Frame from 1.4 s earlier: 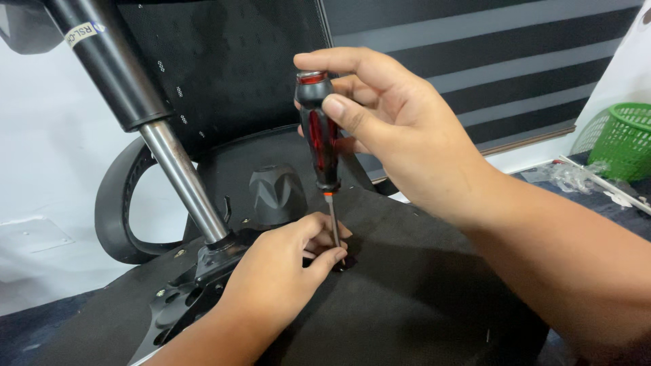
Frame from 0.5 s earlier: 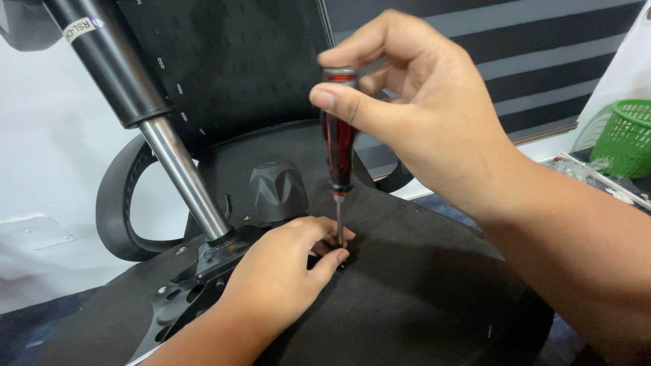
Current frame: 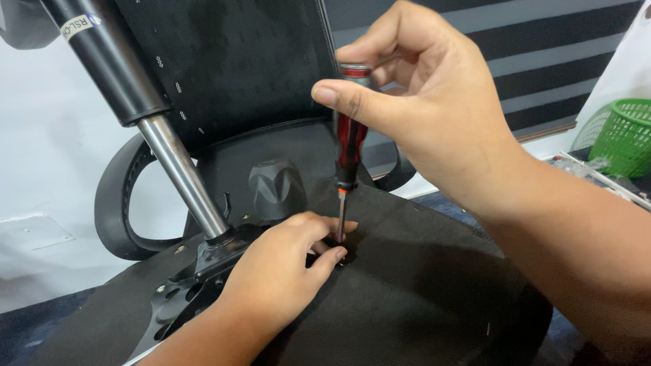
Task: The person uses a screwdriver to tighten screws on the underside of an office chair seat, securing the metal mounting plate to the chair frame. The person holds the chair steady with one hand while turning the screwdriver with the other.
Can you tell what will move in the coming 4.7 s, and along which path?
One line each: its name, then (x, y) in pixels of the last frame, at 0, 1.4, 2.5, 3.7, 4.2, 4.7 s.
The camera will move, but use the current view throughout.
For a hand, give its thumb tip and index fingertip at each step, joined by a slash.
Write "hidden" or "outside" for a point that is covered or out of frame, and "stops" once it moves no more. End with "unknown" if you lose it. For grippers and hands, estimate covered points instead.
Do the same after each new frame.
red and black screwdriver: (349, 156) (334, 154) (342, 158) (337, 152) (321, 153) (333, 148)
left hand: (345, 252)/(353, 228) (346, 253)/(350, 225) (344, 254)/(347, 229) (352, 257)/(347, 235) (354, 255)/(340, 220) (350, 255)/(344, 237)
right hand: (327, 92)/(335, 61) (348, 73)/(322, 60) (324, 93)/(333, 73) (337, 95)/(327, 62) (297, 95)/(288, 62) (331, 68)/(315, 57)

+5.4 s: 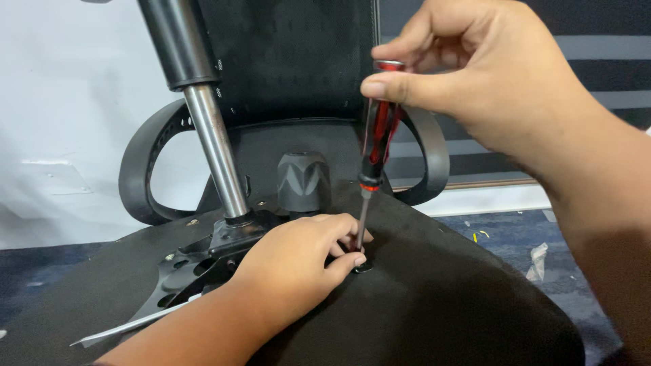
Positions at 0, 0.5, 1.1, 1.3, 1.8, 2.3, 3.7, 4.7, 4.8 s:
right hand: (375, 84)/(384, 67) (361, 90)/(382, 67) (393, 80)/(383, 63) (393, 81)/(395, 66) (387, 76)/(391, 60) (387, 79)/(387, 68) (409, 75)/(399, 72) (382, 96)/(390, 70) (393, 83)/(390, 69)

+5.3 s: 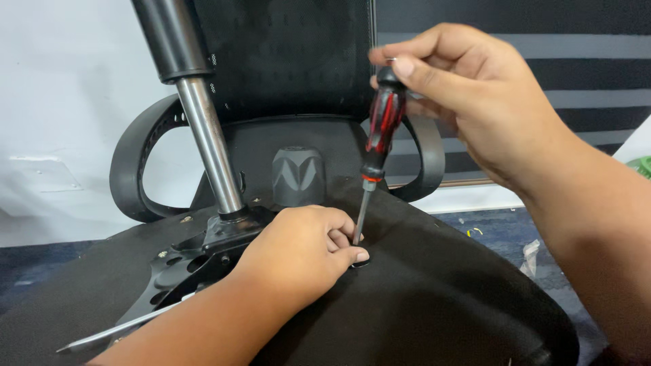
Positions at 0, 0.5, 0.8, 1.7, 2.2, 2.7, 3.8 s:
right hand: (400, 70)/(394, 64) (398, 65)/(378, 54) (376, 69)/(380, 58) (381, 72)/(383, 60) (396, 62)/(399, 63) (379, 71)/(369, 62) (386, 74)/(381, 64)

